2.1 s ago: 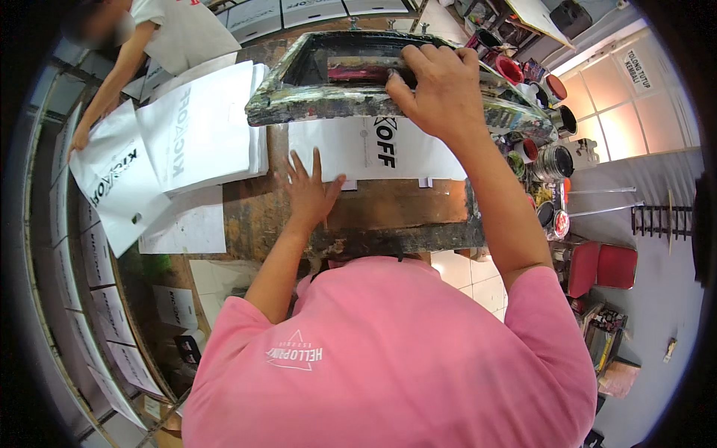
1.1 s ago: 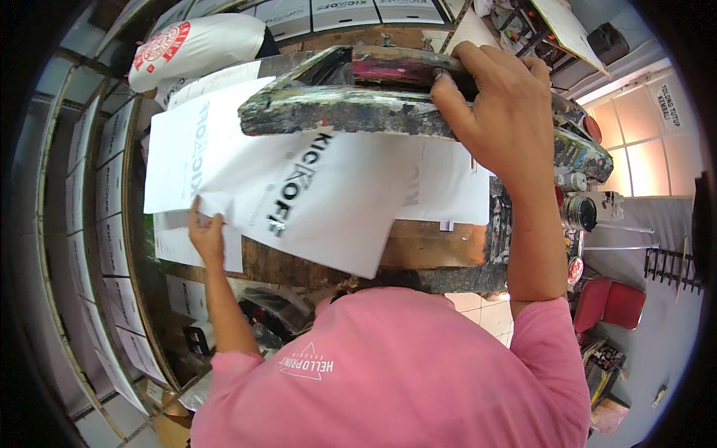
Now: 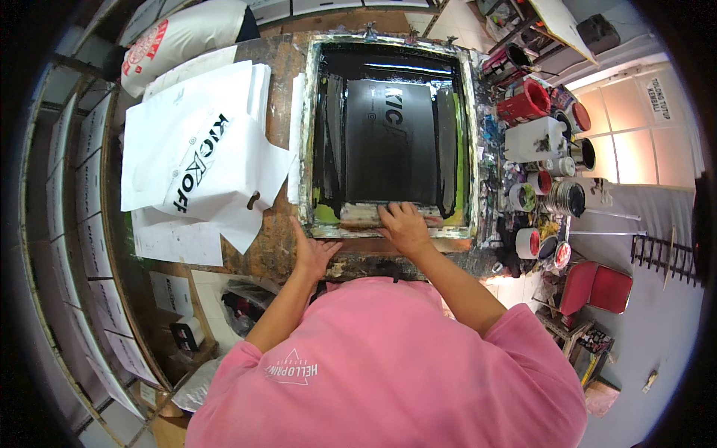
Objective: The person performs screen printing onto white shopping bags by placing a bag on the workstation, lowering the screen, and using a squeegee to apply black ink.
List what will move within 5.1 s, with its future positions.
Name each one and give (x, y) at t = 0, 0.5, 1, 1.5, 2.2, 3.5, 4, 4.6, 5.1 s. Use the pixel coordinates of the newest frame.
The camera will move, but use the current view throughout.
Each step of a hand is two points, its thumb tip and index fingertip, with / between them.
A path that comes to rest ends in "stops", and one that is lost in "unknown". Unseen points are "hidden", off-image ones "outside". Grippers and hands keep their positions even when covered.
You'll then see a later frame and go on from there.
ink-stained screen printing frame: (389, 140) (386, 136) (390, 139) (401, 116) (394, 102) (401, 81) (394, 88) (394, 132) (390, 136)
wooden-handled squeegee: (391, 213) (387, 87) (392, 123) (410, 158) (399, 93) (406, 72) (418, 89) (398, 214) (387, 132)
white KICKOFF shopping bag: (381, 182) (381, 182) (381, 182) (381, 182) (381, 182) (363, 165) (228, 151) (208, 143) (208, 143)
left hand: (290, 217)/(319, 224) (287, 228)/(316, 231) (280, 229)/(322, 227) (231, 214)/(299, 179) (351, 220)/(316, 184) (278, 175)/(262, 154) (152, 183)/(136, 166) (276, 223)/(325, 223) (281, 227)/(311, 246)
right hand: (380, 229)/(381, 209) (372, 92)/(380, 83) (375, 130)/(383, 118) (408, 171)/(428, 148) (418, 107)/(441, 78) (423, 85)/(451, 71) (441, 100)/(455, 74) (390, 225)/(391, 205) (375, 143)/(378, 127)

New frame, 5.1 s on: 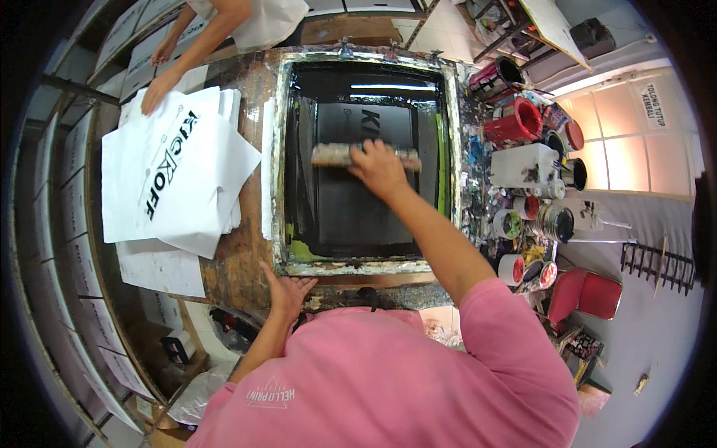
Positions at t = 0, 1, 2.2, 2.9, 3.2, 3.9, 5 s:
ink-stained screen printing frame: (367, 162) (371, 180) (359, 98) (359, 140) (365, 162) (361, 164) (373, 153)
wooden-handled squeegee: (365, 158) (377, 238) (381, 88) (386, 193) (372, 253) (371, 98) (352, 152)
white KICKOFF shopping bag: hidden hidden (268, 204) (191, 188) stops
left hand: (258, 260)/(291, 273) (213, 286)/(269, 249) (179, 232)/(156, 204) (251, 305)/(269, 225) (268, 251)/(307, 243) (267, 257)/(301, 253) (322, 239)/(287, 207)
right hand: (353, 170)/(356, 153) (373, 252)/(390, 231) (417, 105)/(447, 81) (394, 207)/(422, 143) (367, 267)/(364, 247) (357, 103)/(362, 92) (363, 166)/(395, 138)

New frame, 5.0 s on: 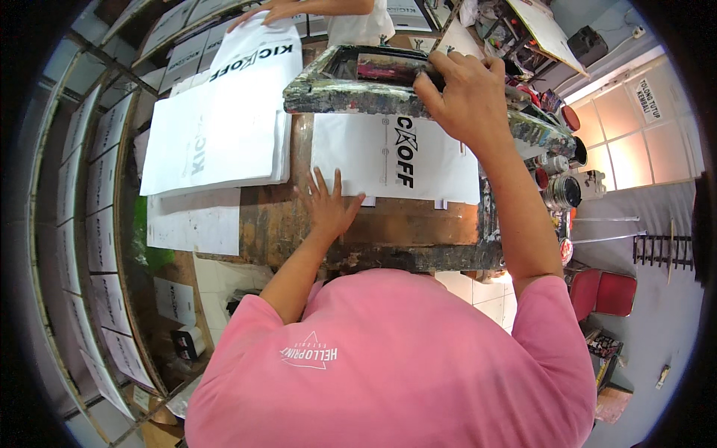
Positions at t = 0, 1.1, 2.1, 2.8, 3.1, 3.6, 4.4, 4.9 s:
ink-stained screen printing frame: (420, 87) (407, 66) (403, 135) (403, 135) (408, 132) (420, 96) (410, 71) (404, 78)
wooden-handled squeegee: (412, 72) (416, 48) (396, 194) (396, 96) (411, 180) (424, 99) (421, 42) (419, 55)
white KICKOFF shopping bag: (394, 155) (263, 160) (267, 103) stops
white KICKOFF shopping bag: hidden (398, 155) (398, 155) (398, 155) (398, 155) (398, 155) (360, 154) (241, 157)
left hand: (363, 198)/(333, 170) (188, 171)/(176, 145) (308, 210)/(334, 227) (305, 218)/(333, 229) (303, 213)/(324, 229) (363, 190)/(336, 165) (277, 161)/(263, 142) (169, 176)/(150, 166)
right hand: (420, 75)/(436, 67) (432, 52)/(441, 39) (387, 208)/(387, 186) (383, 100)/(390, 93) (397, 186)/(407, 172) (424, 105)/(443, 98) (438, 46)/(456, 44) (438, 61)/(448, 44)

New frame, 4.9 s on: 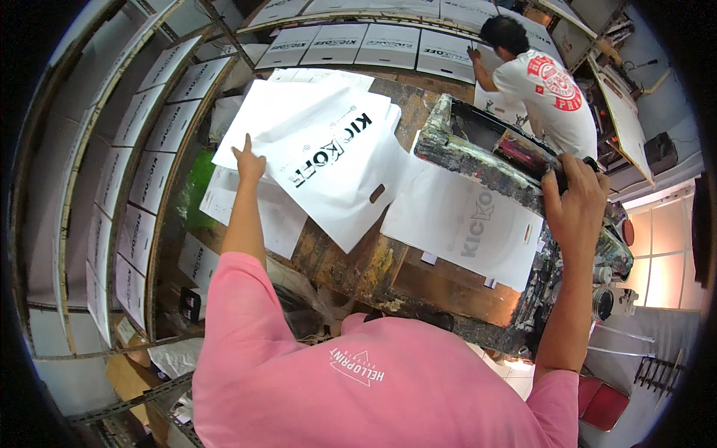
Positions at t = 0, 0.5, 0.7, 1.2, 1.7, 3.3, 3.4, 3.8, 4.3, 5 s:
ink-stained screen printing frame: (510, 162) (490, 208) (486, 211) (486, 211) (488, 214) (521, 156) (521, 157) (529, 168) (485, 212) (482, 211)
wooden-handled squeegee: (538, 160) (466, 274) (460, 278) (493, 172) (485, 215) (550, 147) (549, 149) (547, 173) (460, 282) (496, 158)
white KICKOFF shopping bag: (334, 166) (350, 161) (350, 161) (350, 161) (350, 161) (350, 161) (350, 161) (350, 161) hidden hidden
white KICKOFF shopping bag: (465, 218) hidden hidden hidden hidden (382, 202) (374, 200) (347, 148) (339, 149) (339, 149)
left hand: (260, 153)/(245, 135) (383, 241)/(407, 258) (382, 242)/(402, 262) (376, 246)/(389, 266) (375, 247)/(390, 264) (303, 176)/(297, 149) (296, 172)/(290, 146) (343, 160)/(332, 139) (374, 242)/(397, 264) (369, 251)/(382, 274)
right hand: (550, 174)/(563, 159) (456, 282)/(463, 269) (445, 287)/(454, 269) (481, 171)/(487, 166) (471, 216)/(481, 208) (563, 160)/(574, 155) (563, 162)/(573, 157) (556, 185)/(576, 160) (448, 289)/(455, 272) (485, 157)/(489, 153)

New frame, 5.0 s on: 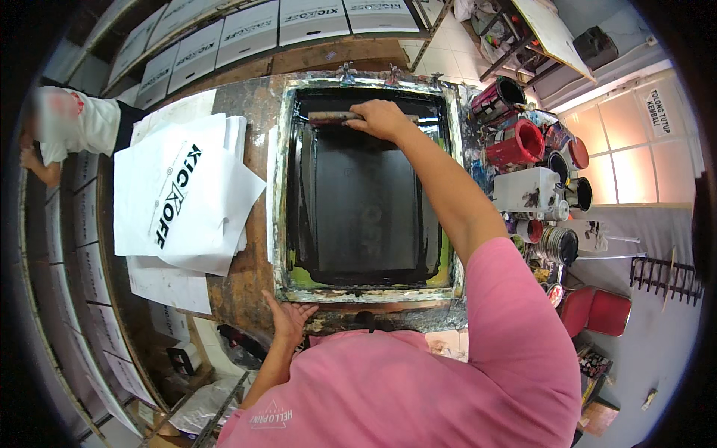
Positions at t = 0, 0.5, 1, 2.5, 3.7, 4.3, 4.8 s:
ink-stained screen printing frame: (367, 188) (372, 192) (369, 197) (342, 201) (370, 190) (365, 207) (364, 193)
wooden-handled squeegee: (363, 119) (369, 253) (353, 230) (358, 234) (368, 126) (365, 280) (359, 215)
left hand: (261, 291)/(296, 293) (250, 296)/(287, 287) (320, 268)/(292, 232) (250, 316)/(278, 261) (265, 290)/(297, 285) (238, 311)/(277, 286) (331, 268)/(299, 237)
right hand: (346, 126)/(352, 116) (354, 258)/(366, 240) (354, 238)/(384, 217) (376, 251)/(393, 191) (351, 133)/(360, 123) (367, 287)/(382, 270) (365, 230)/(402, 207)

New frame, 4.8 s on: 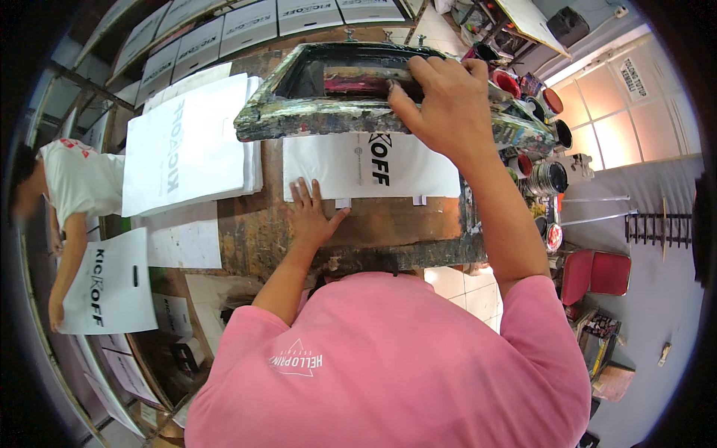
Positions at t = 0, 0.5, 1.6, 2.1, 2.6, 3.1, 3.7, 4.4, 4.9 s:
ink-stained screen printing frame: (383, 90) (374, 62) (374, 131) (373, 137) (373, 137) (379, 121) (385, 82) (368, 57) (382, 67)
wooden-handled squeegee: (387, 83) (379, 32) (382, 204) (369, 118) (369, 91) (385, 180) (384, 69) (383, 40) (391, 63)
white KICKOFF shopping bag: (370, 164) (367, 144) (215, 162) (215, 162) (215, 162) (215, 162) (215, 162) hidden hidden
white KICKOFF shopping bag: hidden hidden hidden hidden hidden hidden (370, 151) (283, 152) (205, 145)
left hand: (344, 206)/(312, 179) (307, 158)/(289, 136) (279, 216)/(321, 219) (283, 221)/(314, 232) (279, 222)/(316, 226) (255, 218)/(308, 204) (346, 204)/(311, 179) (221, 194)/(202, 174) (225, 169)/(202, 155)
right hand: (392, 89)/(415, 79) (398, 35)/(420, 28) (378, 219)/(380, 202) (361, 129)/(364, 114) (357, 97)/(364, 88) (385, 187)/(398, 167) (395, 74)/(418, 65) (405, 43)/(423, 33) (405, 74)/(422, 43)

